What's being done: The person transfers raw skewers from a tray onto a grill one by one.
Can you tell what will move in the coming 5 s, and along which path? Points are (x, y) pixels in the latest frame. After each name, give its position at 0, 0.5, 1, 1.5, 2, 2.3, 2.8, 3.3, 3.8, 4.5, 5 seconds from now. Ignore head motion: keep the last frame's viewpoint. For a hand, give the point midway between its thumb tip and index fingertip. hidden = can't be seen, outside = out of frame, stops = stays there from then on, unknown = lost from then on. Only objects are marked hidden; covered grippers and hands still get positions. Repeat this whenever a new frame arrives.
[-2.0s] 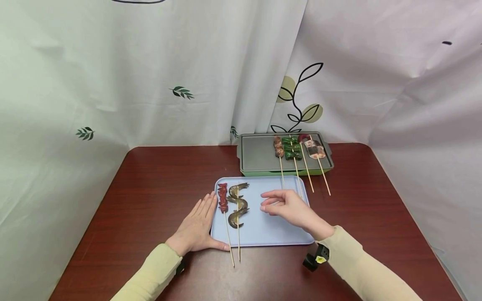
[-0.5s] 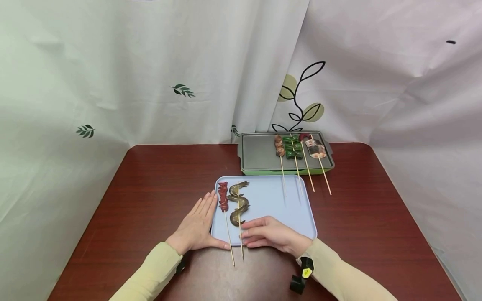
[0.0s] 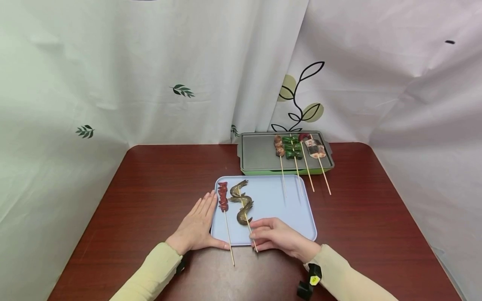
shrimp skewer: (243, 208) (246, 209) (246, 210) (246, 212) (247, 213) (246, 212) (249, 203) (251, 199) (255, 184) (262, 147) (265, 141)
right hand: (246, 235) (251, 239) (254, 242) (254, 247) (254, 247) (255, 247) (258, 239) (261, 235) (264, 222) (267, 182) (268, 168)

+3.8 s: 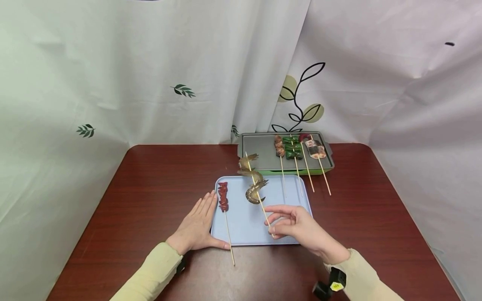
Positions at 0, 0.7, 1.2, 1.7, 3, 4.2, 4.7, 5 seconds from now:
shrimp skewer: (255, 184) (263, 147) (266, 141) (266, 151) (268, 155) stops
right hand: (264, 222) (267, 182) (269, 168) (269, 173) (273, 178) (255, 198) (242, 217) (234, 224)

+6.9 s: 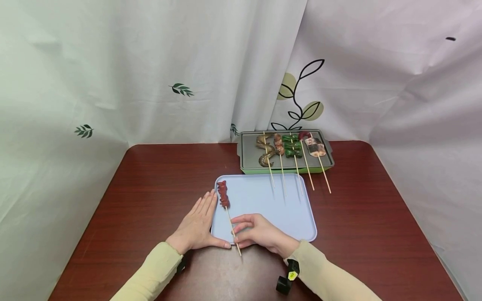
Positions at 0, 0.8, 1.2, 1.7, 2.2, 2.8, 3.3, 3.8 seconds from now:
red meat skewer: (227, 206) (227, 205) (228, 205) (231, 197) (239, 177) (250, 154) stops
right hand: (228, 234) (230, 233) (231, 233) (234, 227) (242, 207) (250, 181) stops

